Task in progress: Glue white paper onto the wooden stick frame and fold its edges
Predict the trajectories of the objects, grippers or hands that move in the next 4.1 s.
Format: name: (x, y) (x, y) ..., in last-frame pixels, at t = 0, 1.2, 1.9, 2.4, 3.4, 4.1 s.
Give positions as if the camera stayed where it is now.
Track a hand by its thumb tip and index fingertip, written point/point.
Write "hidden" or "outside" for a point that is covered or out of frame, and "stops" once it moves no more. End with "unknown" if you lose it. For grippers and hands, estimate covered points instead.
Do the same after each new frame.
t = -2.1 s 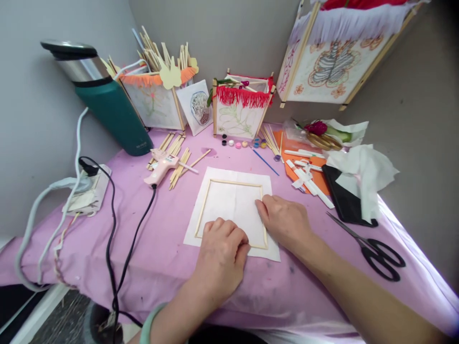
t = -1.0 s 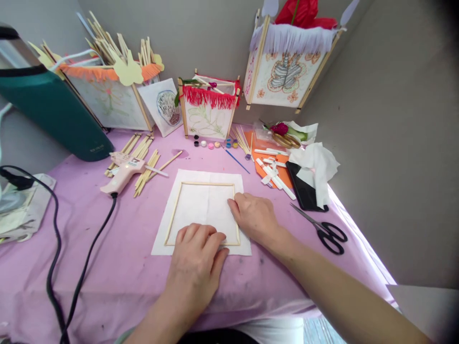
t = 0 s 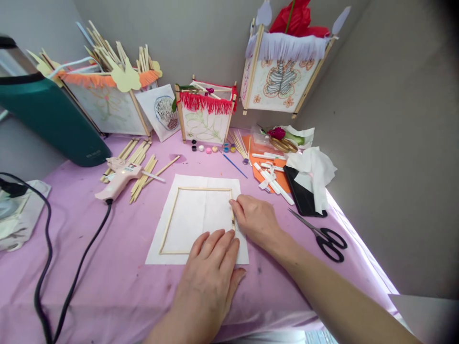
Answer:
left hand: (242, 264)/(243, 244) (243, 263)/(241, 237) (243, 262)/(240, 237) (242, 264)/(241, 237) (220, 187)/(222, 188) (222, 187)/(224, 190)
right hand: (234, 201)/(238, 207) (241, 196)/(231, 189) (240, 196)/(235, 189) (244, 191)/(247, 200) (230, 199)/(238, 203) (233, 199)/(235, 203)

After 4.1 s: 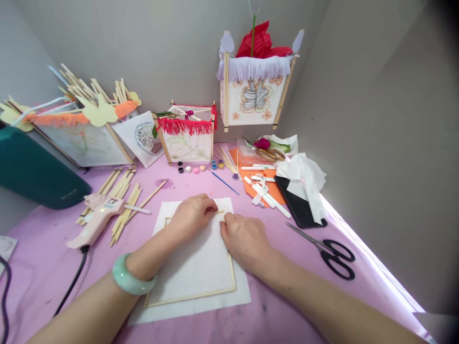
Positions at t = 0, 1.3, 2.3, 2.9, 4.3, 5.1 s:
black-handled scissors: (323, 248) (323, 248) (323, 248) (323, 248) (323, 248) (309, 255)
left hand: (213, 210)/(216, 213) (212, 212)/(220, 212) (211, 211)/(217, 213) (211, 211)/(217, 214) (158, 207)/(156, 210) (154, 219)/(158, 185)
right hand: (226, 222)/(229, 226) (221, 224)/(229, 224) (226, 224)/(232, 227) (226, 224)/(232, 226) (290, 180)/(284, 180) (313, 269)/(308, 257)

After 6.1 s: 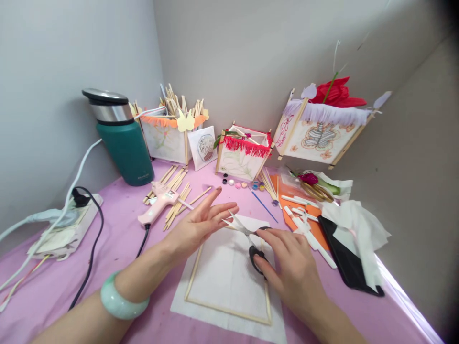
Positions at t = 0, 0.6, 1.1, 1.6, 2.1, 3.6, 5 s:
black-handled scissors: (252, 239) (256, 237) (254, 239) (253, 239) (258, 237) (255, 239) (326, 238)
left hand: (226, 219)/(220, 188) (223, 221)/(218, 187) (223, 224)/(219, 188) (224, 224)/(220, 189) (221, 231)/(223, 192) (220, 226)/(223, 191) (234, 231)/(236, 227)
right hand: (262, 251)/(259, 233) (265, 246)/(261, 232) (264, 248)/(258, 235) (263, 249)/(256, 236) (266, 247)/(262, 234) (263, 252)/(260, 237) (321, 234)/(304, 231)

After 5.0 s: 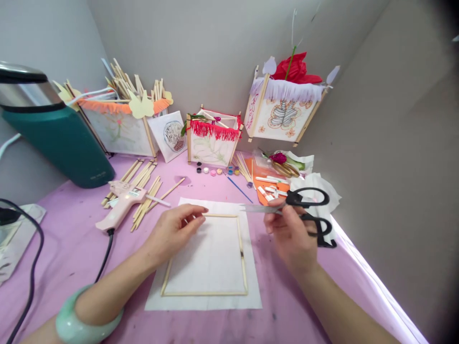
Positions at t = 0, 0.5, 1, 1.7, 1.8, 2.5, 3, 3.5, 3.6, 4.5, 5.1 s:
black-handled scissors: (287, 209) (270, 207) (269, 209) (270, 209) (272, 208) (265, 209) stops
left hand: (206, 219)/(210, 214) (189, 206)/(195, 204) (138, 213)/(131, 214) (161, 220)/(157, 223) (186, 216)/(188, 219) (202, 213)/(205, 216) (201, 213)/(205, 215) (200, 213)/(205, 215) (201, 213)/(205, 215) (227, 240)/(243, 238) (230, 242)/(242, 242)
right hand: (283, 207)/(269, 206) (261, 201)/(259, 210) (262, 203)/(260, 216) (261, 203)/(260, 217) (262, 203)/(260, 216) (257, 203)/(255, 211) stops

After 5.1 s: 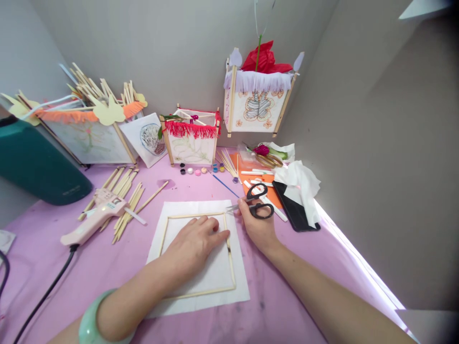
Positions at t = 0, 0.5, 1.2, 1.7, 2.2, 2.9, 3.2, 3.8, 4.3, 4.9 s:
left hand: (215, 241)/(228, 238) (216, 240)/(229, 237) (208, 240)/(230, 233) stops

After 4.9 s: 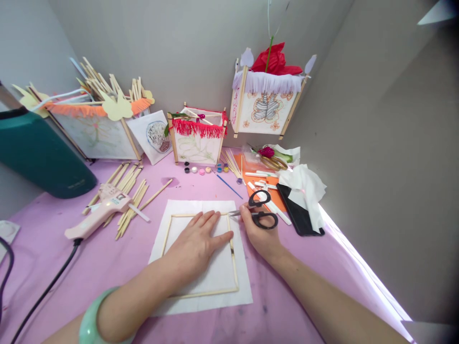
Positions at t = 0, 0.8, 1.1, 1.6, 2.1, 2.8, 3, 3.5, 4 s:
black-handled scissors: (250, 211) (248, 211) (263, 210) (271, 253) (267, 249) (277, 214) (271, 220) (276, 318) (266, 328)
left hand: (210, 242)/(233, 234) (210, 242)/(233, 234) (211, 242)/(233, 234) (212, 242)/(233, 234) (213, 242)/(233, 235) (204, 226)/(216, 215) (210, 269)/(221, 257) (216, 340)/(209, 293) outside/(204, 335)
right hand: (242, 206)/(239, 211) (242, 206)/(240, 211) (252, 203)/(250, 216) (253, 246)/(257, 266) (250, 244)/(257, 262) (267, 209)/(264, 215) (263, 223)/(258, 215) (274, 333)/(258, 301) outside/(250, 305)

